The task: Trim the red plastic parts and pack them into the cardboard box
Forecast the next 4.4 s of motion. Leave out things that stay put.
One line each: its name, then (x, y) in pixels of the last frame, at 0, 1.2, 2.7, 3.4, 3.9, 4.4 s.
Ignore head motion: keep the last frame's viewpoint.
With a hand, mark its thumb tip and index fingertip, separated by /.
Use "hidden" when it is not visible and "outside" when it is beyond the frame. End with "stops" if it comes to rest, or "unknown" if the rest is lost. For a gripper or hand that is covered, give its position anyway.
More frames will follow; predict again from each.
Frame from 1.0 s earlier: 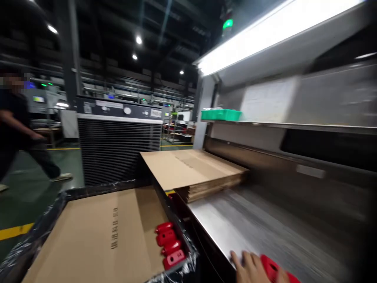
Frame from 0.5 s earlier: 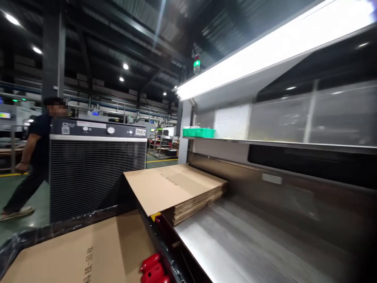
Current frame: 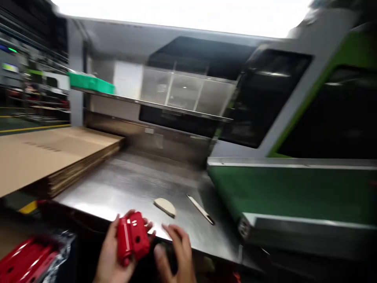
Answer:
pair of red plastic parts: (133, 237) (127, 229) (132, 235) (134, 229) (132, 226) (125, 229)
beige half-round pad: (165, 207) (165, 207) (165, 207) (165, 207) (165, 207) (163, 216)
left hand: (124, 216)/(137, 211) (101, 209)/(117, 197) (146, 212)/(136, 198) (130, 208)/(145, 206) (124, 208)/(135, 208) (119, 212)/(127, 209)
right hand: (173, 230)/(174, 216) (187, 201)/(193, 199) (187, 202)/(191, 200) (188, 200)/(190, 199) (192, 225)/(189, 217) (164, 216)/(168, 215)

